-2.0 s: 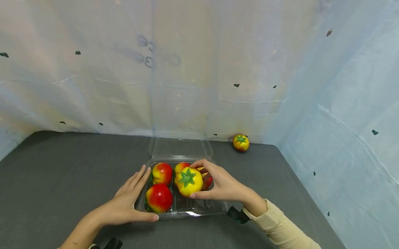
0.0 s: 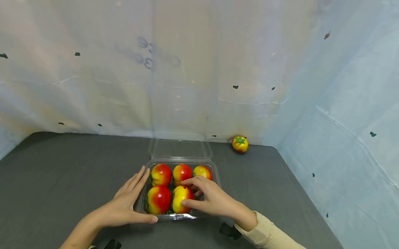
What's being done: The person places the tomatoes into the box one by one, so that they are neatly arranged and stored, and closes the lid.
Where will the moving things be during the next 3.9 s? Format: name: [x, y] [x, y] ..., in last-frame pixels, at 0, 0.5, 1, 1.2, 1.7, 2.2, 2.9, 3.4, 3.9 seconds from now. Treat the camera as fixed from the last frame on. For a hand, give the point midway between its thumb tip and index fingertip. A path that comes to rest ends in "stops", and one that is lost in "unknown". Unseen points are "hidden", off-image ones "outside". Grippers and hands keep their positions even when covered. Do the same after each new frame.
right hand: [178, 196] [185, 194] [200, 179] [207, 173] [215, 166] [221, 162] [227, 159] [235, 153] [243, 148]

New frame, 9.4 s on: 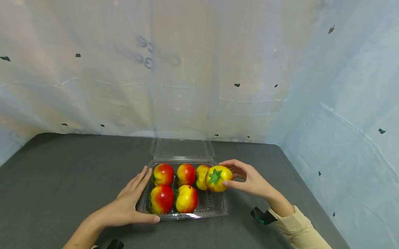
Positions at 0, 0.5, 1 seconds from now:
red and yellow tomato: [219, 178] [216, 183] [214, 188]
right hand: [220, 175] [217, 179] [213, 184]

